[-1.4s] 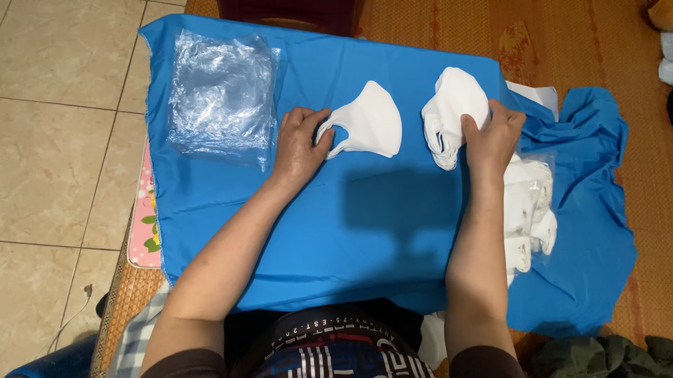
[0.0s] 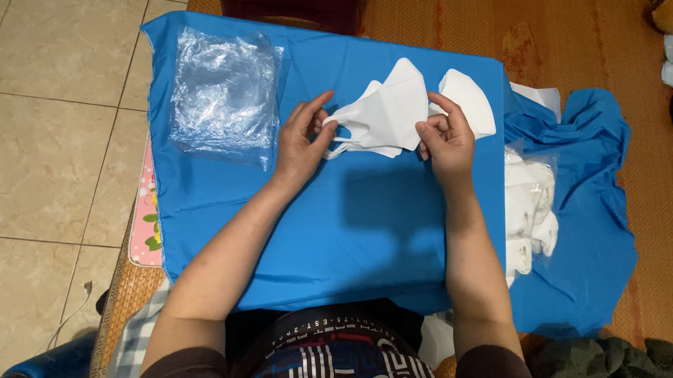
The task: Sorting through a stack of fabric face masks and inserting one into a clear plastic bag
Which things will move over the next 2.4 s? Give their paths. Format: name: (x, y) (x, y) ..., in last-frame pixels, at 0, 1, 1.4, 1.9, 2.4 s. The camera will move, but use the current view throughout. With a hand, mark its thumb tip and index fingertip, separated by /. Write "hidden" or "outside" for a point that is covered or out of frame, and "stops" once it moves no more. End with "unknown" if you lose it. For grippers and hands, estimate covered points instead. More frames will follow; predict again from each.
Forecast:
white fabric face mask: (392, 108) (373, 118) stops
left hand: (331, 121)/(328, 90) (328, 131)/(331, 114) (329, 134)/(329, 116) (331, 131)/(329, 115) (331, 131)/(328, 110)
right hand: (420, 122)/(430, 94) (400, 125)/(396, 109) (411, 123)/(407, 108) (479, 119)/(508, 104) (479, 119)/(494, 106)

